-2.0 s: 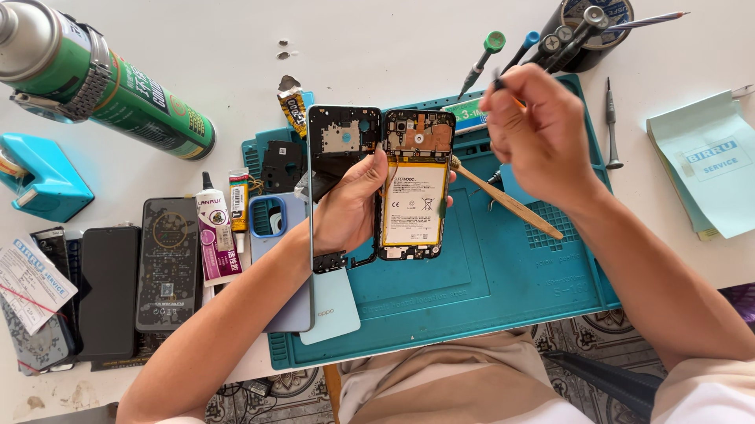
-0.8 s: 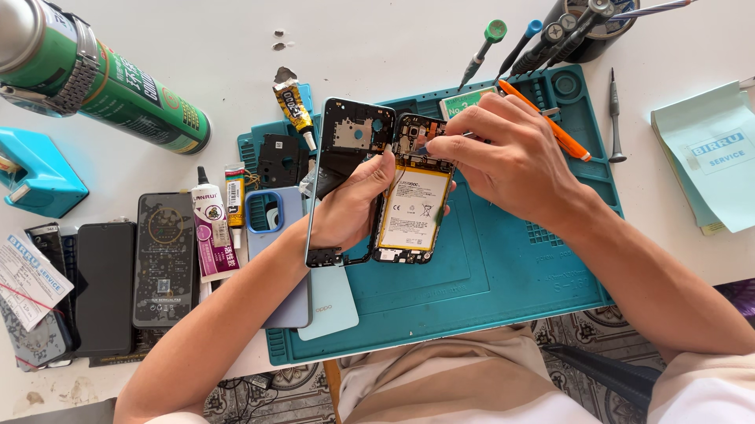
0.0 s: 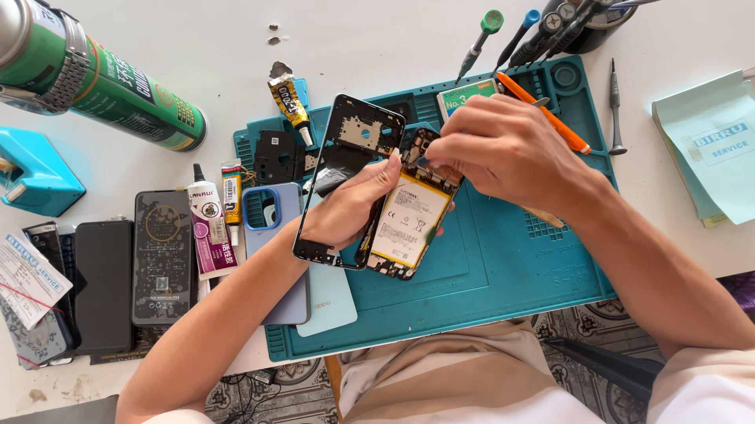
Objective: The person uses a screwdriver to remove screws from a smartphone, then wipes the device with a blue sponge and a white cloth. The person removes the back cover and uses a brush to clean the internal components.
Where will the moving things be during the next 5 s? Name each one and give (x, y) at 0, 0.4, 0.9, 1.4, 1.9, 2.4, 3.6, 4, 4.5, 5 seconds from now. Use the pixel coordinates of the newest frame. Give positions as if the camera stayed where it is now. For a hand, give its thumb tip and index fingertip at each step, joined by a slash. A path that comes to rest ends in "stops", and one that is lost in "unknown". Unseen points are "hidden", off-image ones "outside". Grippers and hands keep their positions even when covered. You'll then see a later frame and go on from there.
opened smartphone with exposed battery: (410, 204) (417, 193) (460, 149) (464, 140) (471, 140) (495, 128) (485, 261) (449, 307) (210, 334) (232, 321)
hollow phone mid-frame: (347, 179) (346, 178) (363, 154) (270, 159) (362, 193) (325, 229) (327, 238) stops
blue pry tool: (425, 161) (462, 159) (548, 125) (558, 116) (571, 113) (608, 84) (495, 124) (473, 170) (370, 230) (370, 227)
left hand: (394, 152)/(443, 177) (394, 153)/(435, 172) (382, 143)/(394, 107) (232, 179)/(223, 151) (364, 242)/(349, 147) (346, 240)/(280, 166) (495, 307)/(480, 237) (459, 365)/(443, 276) (209, 341)/(190, 307) (213, 336)/(213, 298)
right hand: (439, 166)/(436, 159) (424, 165)/(443, 134) (481, 111)/(483, 99) (484, 99)/(486, 97) (495, 92)/(500, 96) (540, 52)/(529, 70) (480, 126)/(480, 114) (433, 178)/(430, 186) (366, 261)/(387, 252) (363, 259)/(377, 255)

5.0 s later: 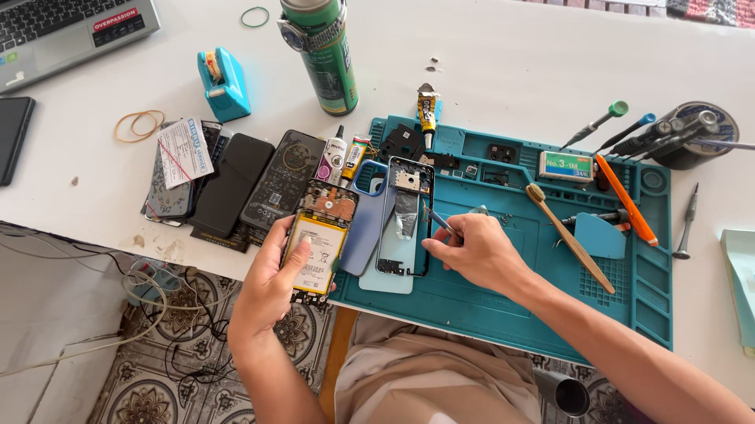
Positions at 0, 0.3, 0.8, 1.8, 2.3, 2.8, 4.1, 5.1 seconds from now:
opened smartphone with exposed battery: (319, 240) (326, 249) (334, 244) (460, 237) (459, 234) (487, 234) (506, 260) (504, 263)
hollow phone mid-frame: (405, 217) (405, 216) (395, 211) (382, 200) stops
blue pry tool: (444, 224) (449, 219) (434, 215) (515, 191) (523, 196) hidden (582, 203) (578, 198)
clear plastic piece: (478, 212) hidden hidden (492, 219) (498, 167) (524, 188) stops
lavender-blue phone case: (366, 217) (375, 223) (382, 219) stops
left hand: (305, 242)/(312, 219) (313, 248)/(318, 223) (321, 243)/(326, 219) (456, 252)/(442, 218) (459, 248)/(444, 216) (475, 250)/(467, 208) (499, 256)/(497, 226) (493, 257)/(496, 230)
right hand: (429, 245)/(438, 250) (432, 237)/(440, 246) (420, 234)/(425, 229) (512, 237)/(503, 197) (500, 200)/(507, 194) (594, 191)/(601, 156) (570, 211)/(563, 210) (571, 201)/(560, 212)

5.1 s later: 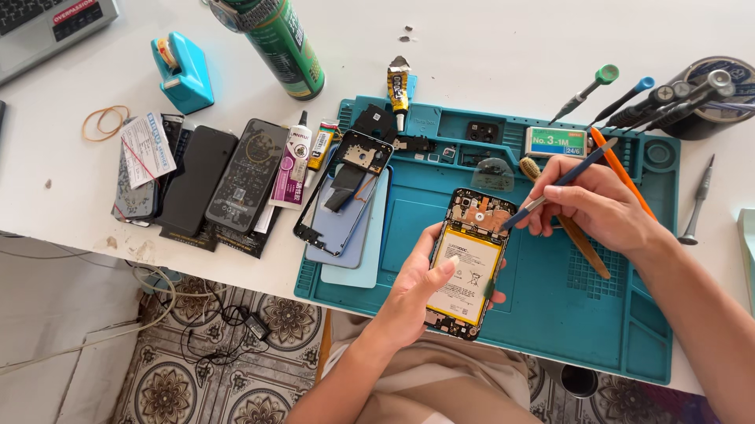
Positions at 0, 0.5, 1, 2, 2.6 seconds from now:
blue pry tool: (559, 184) (547, 187) (552, 189) (539, 193) (537, 192)
left hand: (451, 260)/(463, 225) (458, 260)/(467, 221) (464, 268)/(466, 224) stops
right hand: (551, 188)/(540, 200) (542, 185)/(535, 199) (538, 193)/(528, 204) (523, 197)/(514, 206) (527, 186)/(518, 207)

